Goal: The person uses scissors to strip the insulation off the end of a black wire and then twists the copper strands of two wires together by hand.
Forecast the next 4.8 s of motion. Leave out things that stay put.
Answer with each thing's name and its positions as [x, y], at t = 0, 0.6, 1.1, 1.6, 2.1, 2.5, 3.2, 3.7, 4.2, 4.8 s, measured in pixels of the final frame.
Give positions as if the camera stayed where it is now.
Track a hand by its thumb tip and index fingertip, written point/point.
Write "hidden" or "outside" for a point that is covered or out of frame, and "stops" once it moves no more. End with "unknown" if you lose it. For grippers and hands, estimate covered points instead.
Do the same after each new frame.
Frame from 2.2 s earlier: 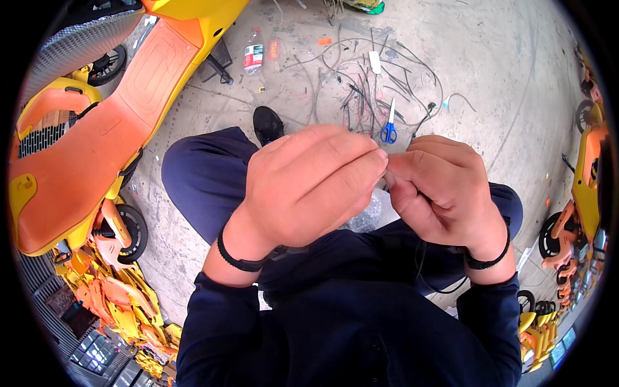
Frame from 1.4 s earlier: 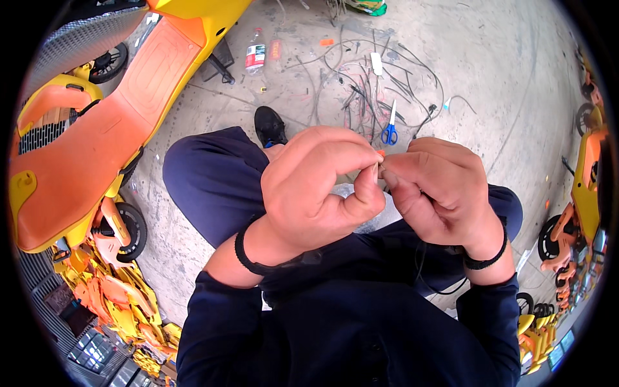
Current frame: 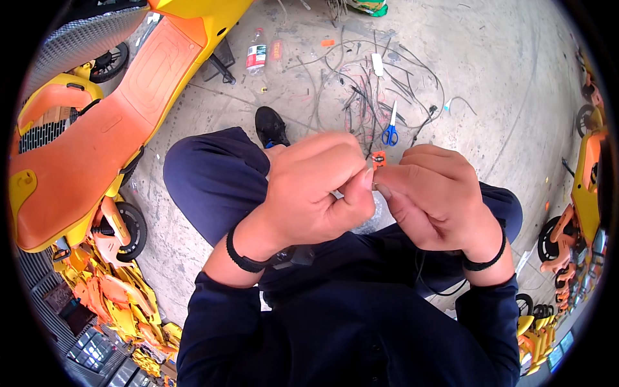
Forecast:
black wire with stripped ends: [374, 185] [369, 192] [381, 160] [375, 151] [371, 149] [369, 151] [377, 147] [388, 168] [386, 173] [383, 168]
left hand: [361, 172]/[353, 179] [347, 162]/[347, 185] [364, 159]/[368, 149] [360, 151]/[363, 143] [357, 148]/[362, 143] [356, 148]/[359, 144] [360, 151]/[363, 148] [371, 166]/[374, 163] [370, 171]/[375, 165] [367, 163]/[371, 159]
right hand: [391, 193]/[382, 177] [391, 202]/[377, 196] [398, 175]/[387, 154] [397, 170]/[386, 144] [395, 166]/[386, 143] [393, 168]/[383, 144] [395, 157]/[392, 149] [396, 163]/[388, 187] [393, 170]/[385, 186] [391, 169]/[382, 181]

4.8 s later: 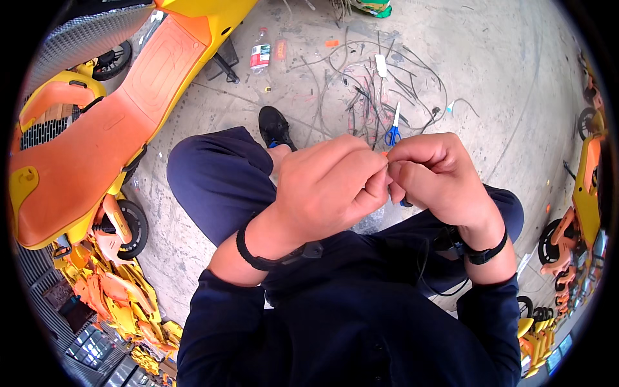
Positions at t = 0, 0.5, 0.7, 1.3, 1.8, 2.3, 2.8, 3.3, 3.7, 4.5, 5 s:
black wire with stripped ends: [388, 169] [382, 156] [384, 165] [381, 189] [382, 187] [386, 193] [383, 200] [378, 196] [378, 185] [405, 172] [397, 167]
left hand: [371, 164]/[376, 160] [380, 168]/[366, 162] [380, 171]/[364, 168] [383, 185]/[366, 201] [367, 176]/[365, 200] [386, 193]/[375, 195] [381, 202]/[369, 207] [366, 188]/[354, 197] [354, 177]/[346, 199] [373, 167]/[378, 138] [381, 174]/[388, 161]
right hand: [395, 171]/[386, 182] [393, 171]/[391, 173] [390, 178]/[394, 177] [391, 190]/[389, 207] [401, 190]/[393, 208] [392, 171]/[380, 208] [391, 210]/[382, 222] [393, 194]/[392, 211] [407, 186]/[408, 206] [453, 171]/[436, 204] [417, 171]/[410, 192]

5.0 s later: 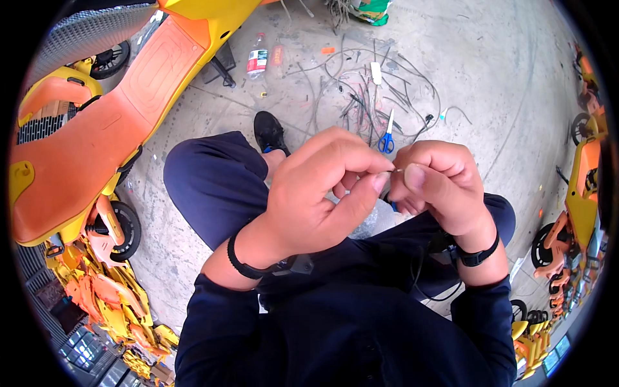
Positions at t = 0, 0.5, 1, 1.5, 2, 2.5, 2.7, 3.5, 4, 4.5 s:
black wire with stripped ends: [392, 171] [382, 168] [387, 192] [385, 174] [385, 175] [386, 177] [384, 178] [385, 171] [384, 171] [380, 177]
left hand: [376, 178]/[384, 166] [369, 170]/[368, 165] [384, 179]/[378, 169] [368, 173]/[381, 160] [371, 171]/[377, 169] [375, 178]/[377, 170] [374, 176]/[376, 172] [368, 169]/[382, 156] [364, 169]/[380, 159] [352, 162]/[360, 154]
right hand: [411, 175]/[404, 196] [392, 173]/[385, 156] [398, 208]/[386, 224] [390, 187]/[389, 188] [393, 195]/[393, 194] [390, 198]/[393, 195] [390, 198]/[393, 198] [392, 187]/[395, 182] [388, 188]/[393, 184] [391, 197]/[390, 196]

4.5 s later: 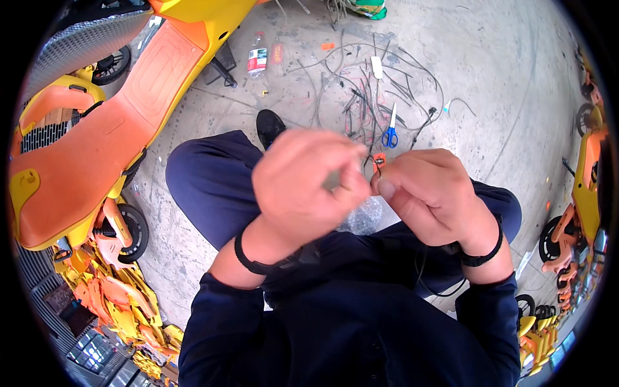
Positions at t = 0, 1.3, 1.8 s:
black wire with stripped ends: [377, 171] [381, 197] [394, 176]
left hand: [348, 157]/[354, 148] [372, 183]/[364, 191] [344, 156]/[351, 159]
right hand: [389, 191]/[388, 191] [399, 212]/[394, 221] [411, 206]/[406, 219]

